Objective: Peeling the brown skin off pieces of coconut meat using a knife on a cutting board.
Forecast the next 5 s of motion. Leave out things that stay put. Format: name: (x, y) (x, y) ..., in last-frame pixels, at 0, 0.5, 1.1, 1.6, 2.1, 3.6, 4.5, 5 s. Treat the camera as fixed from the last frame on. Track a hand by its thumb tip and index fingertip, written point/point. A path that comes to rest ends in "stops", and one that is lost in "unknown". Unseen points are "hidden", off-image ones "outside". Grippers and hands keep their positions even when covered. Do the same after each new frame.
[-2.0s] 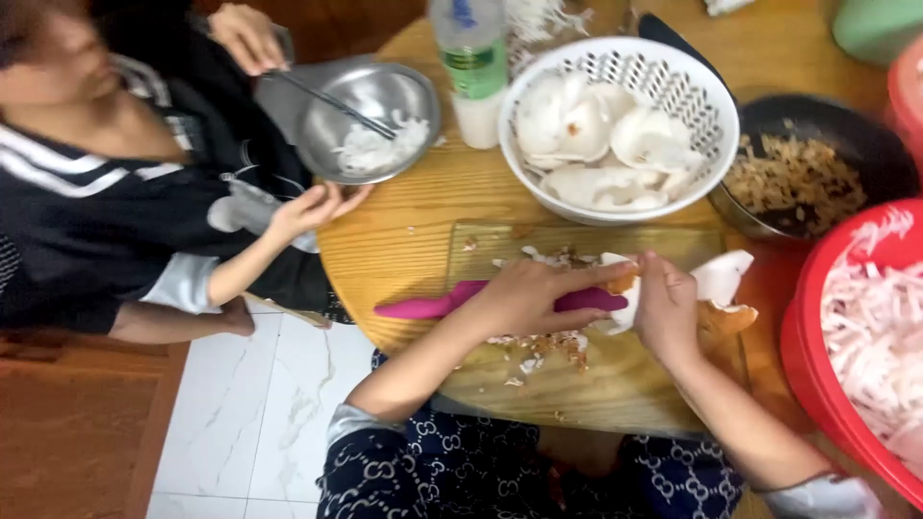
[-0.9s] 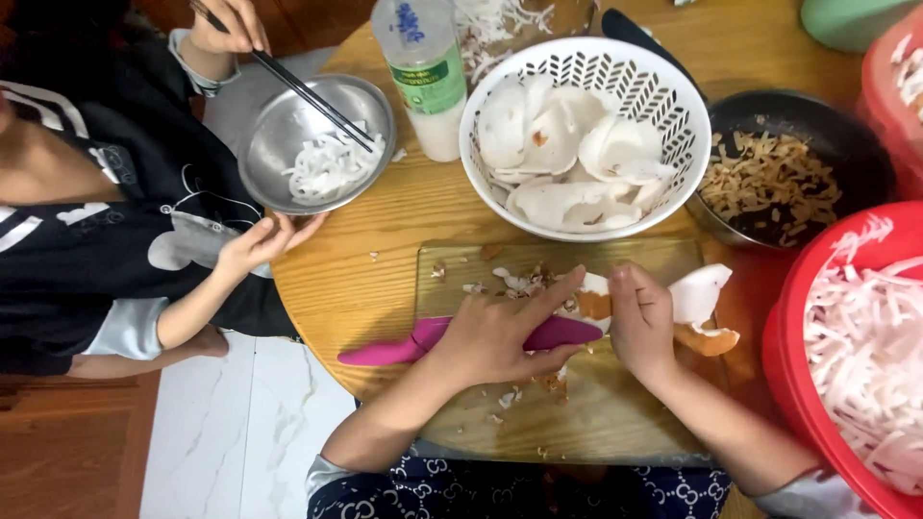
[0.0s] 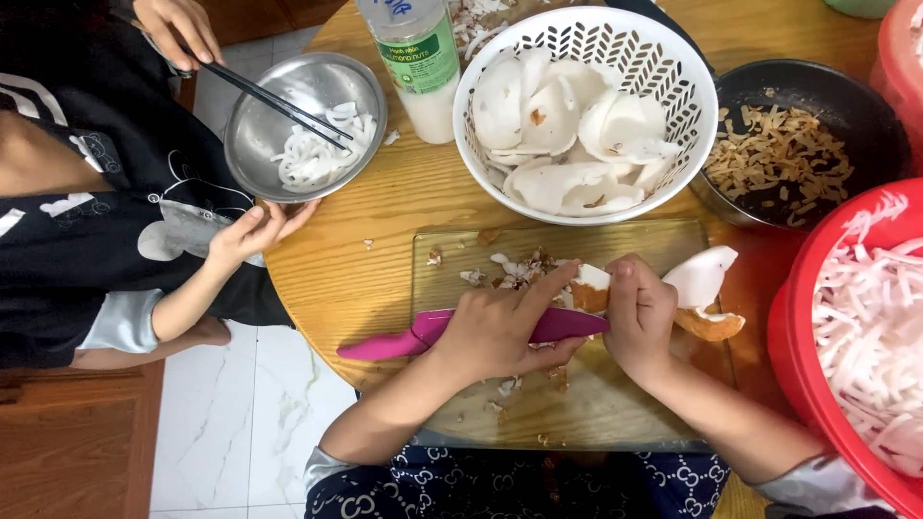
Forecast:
magenta kitchen knife: (473, 330) (470, 330) (467, 326) (464, 330) (463, 329) (467, 335) (461, 337) (453, 336)
left hand: (573, 340)/(573, 267) (577, 345)/(576, 272) (571, 333)/(555, 296) (568, 346)/(562, 281) (565, 337)/(553, 300) (575, 347)/(558, 308) (568, 328)/(549, 303) (558, 346)/(563, 268)
right hand: (633, 262)/(605, 287) (632, 265)/(601, 292) (622, 274)/(593, 300) (622, 263)/(591, 290) (620, 276)/(590, 302) (632, 276)/(600, 305) (616, 273)/(586, 299) (626, 249)/(600, 278)

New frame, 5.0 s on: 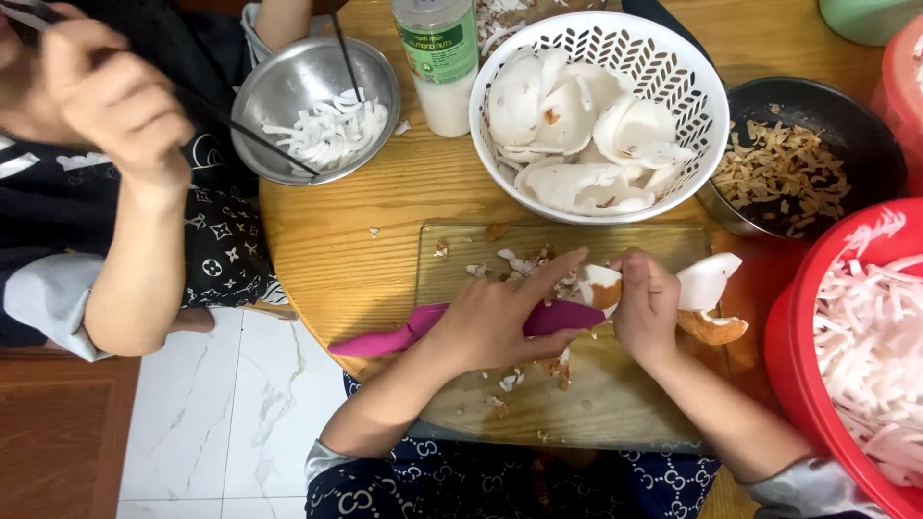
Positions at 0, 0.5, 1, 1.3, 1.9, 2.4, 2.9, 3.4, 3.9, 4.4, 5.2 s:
magenta kitchen knife: (466, 324) (464, 318) (467, 312) (478, 323) (486, 327) (493, 328) (495, 330) (497, 329) (493, 328) (495, 331) (494, 338)
white coconut piece with a patch of brown skin: (600, 288) (608, 273) (596, 280) (604, 314) (611, 332) (615, 334) (612, 333) (610, 326) (611, 329) (615, 327) (617, 324)
left hand: (572, 339)/(579, 262) (567, 331)/(578, 271) (566, 324)/(579, 260) (573, 357)/(596, 285) (576, 376)/(615, 302) (593, 371)/(632, 303) (599, 373)/(632, 308) (597, 363)/(632, 317) (597, 369)/(606, 298) (599, 366)/(599, 303) (607, 365)/(602, 304)
right hand: (638, 249)/(608, 277) (627, 233)/(604, 255) (606, 259)/(595, 250) (630, 250)/(588, 265) (641, 248)/(581, 241) (632, 241)/(566, 248) (643, 241)/(573, 249) (674, 252)/(599, 246) (697, 282)/(626, 249) (712, 303)/(647, 264) (722, 306)/(655, 272)

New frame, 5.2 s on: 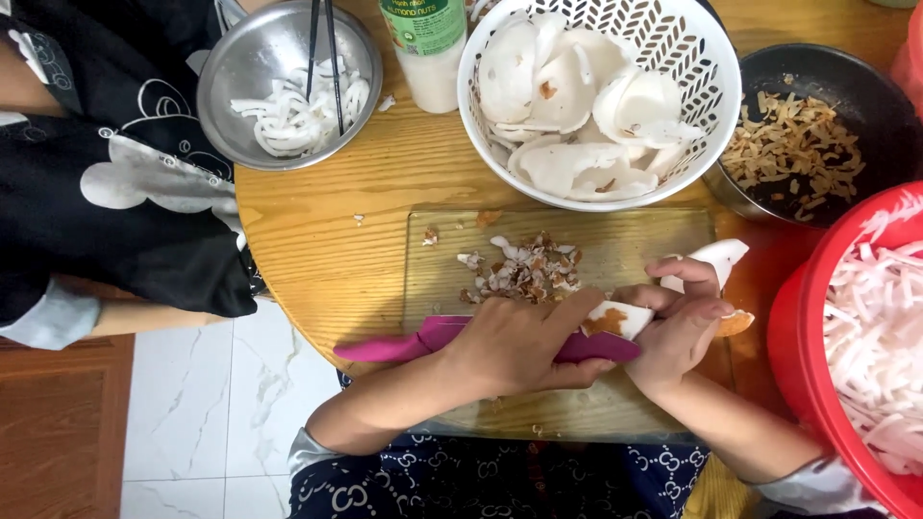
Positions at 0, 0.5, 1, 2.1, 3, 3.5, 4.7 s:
magenta kitchen knife: (486, 340) (469, 329) (476, 326) (462, 315) (472, 307) (465, 306) (278, 273)
white coconut piece with a patch of brown skin: (616, 320) (604, 307) (607, 315) (601, 299) (627, 273) (621, 238) (595, 249)
left hand: (605, 370)/(600, 303) (583, 364)/(592, 281) (586, 363)/(600, 282) (567, 338)/(580, 261) (553, 292)/(586, 237) (547, 275)/(578, 234) (233, 305)/(271, 163)
right hand: (729, 303)/(657, 264) (707, 258)/(633, 233) (699, 255)/(616, 233) (685, 238)/(602, 223) (699, 209)/(640, 196) (630, 257)/(621, 205) (602, 278)/(589, 216)

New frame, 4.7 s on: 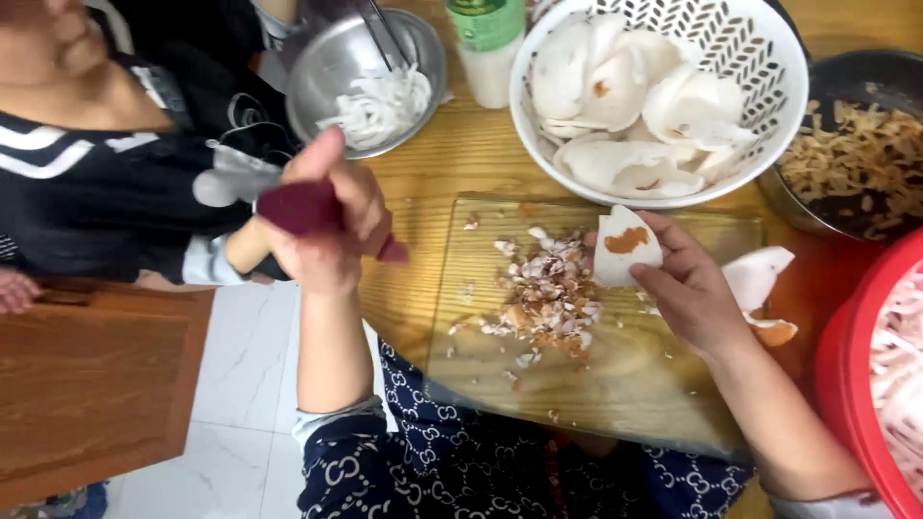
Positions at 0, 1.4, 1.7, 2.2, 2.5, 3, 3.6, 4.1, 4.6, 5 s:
magenta kitchen knife: (329, 222) (525, 282) (523, 285) (535, 298) (535, 299) (516, 297) (536, 307) (557, 315) (533, 286) (496, 295)
white coconut piece with a patch of brown skin: (625, 247) (635, 299) (634, 299) (641, 315) (645, 324) (636, 313) (650, 327) (674, 326) (649, 328) (636, 317)
left hand: (292, 242)/(334, 132) (611, 337)/(644, 277) (612, 344)/(644, 282) (619, 360)/(660, 299) (613, 370)/(654, 299) (607, 365)/(646, 288) (629, 376)/(676, 288) (650, 380)/(699, 302) (626, 321)/(656, 244) (601, 363)/(650, 282)
right hand: (628, 274)/(623, 214) (672, 252)/(655, 229) (671, 252)/(650, 226) (689, 258)/(665, 228) (691, 255)/(670, 219) (692, 250)/(671, 215) (743, 281)/(720, 249) (780, 290)/(756, 266) (746, 265)/(711, 245) (682, 247)/(651, 231)

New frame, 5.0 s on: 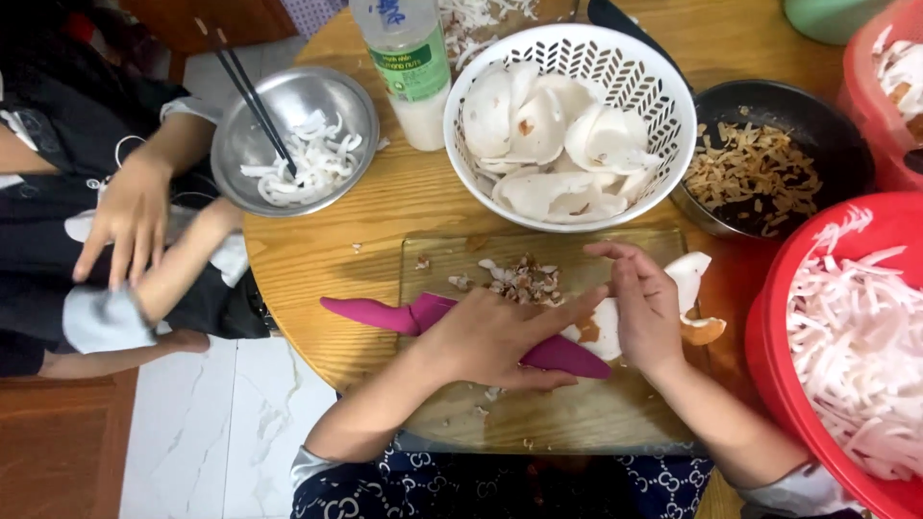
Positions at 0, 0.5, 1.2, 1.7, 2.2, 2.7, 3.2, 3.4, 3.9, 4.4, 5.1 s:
magenta kitchen knife: (464, 327) (470, 327) (491, 332) (506, 338) (488, 334) (493, 336) (510, 344) (512, 348) (505, 347) (487, 339) (506, 346)
white coconut piece with a patch of brown skin: (596, 329) (595, 331) (598, 336) (599, 323) (600, 310) (608, 329) (615, 333) (616, 336) (613, 324) (599, 307) (616, 333)
left hand: (574, 379)/(606, 295) (568, 384)/(601, 301) (589, 385)/(626, 306) (608, 371)/(631, 318) (593, 368)/(609, 276) (591, 373)/(612, 281) (608, 381)/(627, 297) (612, 385)/(630, 304) (613, 373)/(623, 309) (591, 371)/(598, 273) (608, 384)/(615, 301)
right hand: (625, 258)/(596, 247) (610, 257)/(582, 237) (639, 262)/(609, 237) (666, 276)/(635, 253) (663, 267)/(647, 243) (697, 295)/(662, 256) (712, 315)/(675, 277) (714, 326)/(684, 291) (704, 306)/(673, 266) (672, 265)/(649, 232) (716, 317)/(689, 275)

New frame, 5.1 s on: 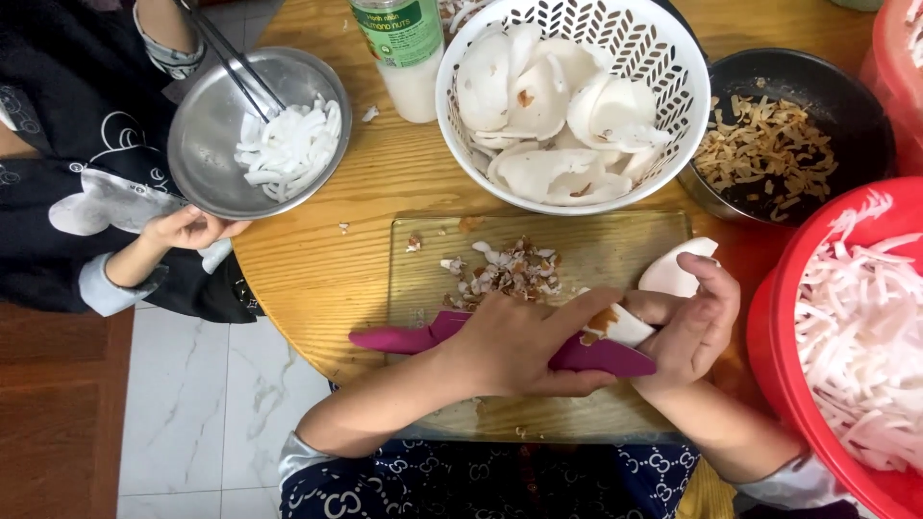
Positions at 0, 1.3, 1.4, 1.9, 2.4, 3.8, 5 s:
magenta kitchen knife: (502, 340) (471, 324) (473, 323) (478, 323) stops
white coconut piece with a patch of brown skin: (617, 324) (597, 315) (601, 317) (602, 321) (605, 325) stops
left hand: (609, 384)/(619, 295) (580, 371)/(604, 286) (586, 370)/(604, 281) (583, 365)/(593, 288) (586, 373)/(594, 297) (587, 377)/(588, 314) (582, 364)/(581, 320)
right hand: (725, 311)/(698, 265) (668, 249)/(630, 211) (667, 255)/(631, 219) (680, 256)/(636, 223) (683, 257)/(638, 226) (691, 272)/(637, 225) (673, 254)/(621, 219)

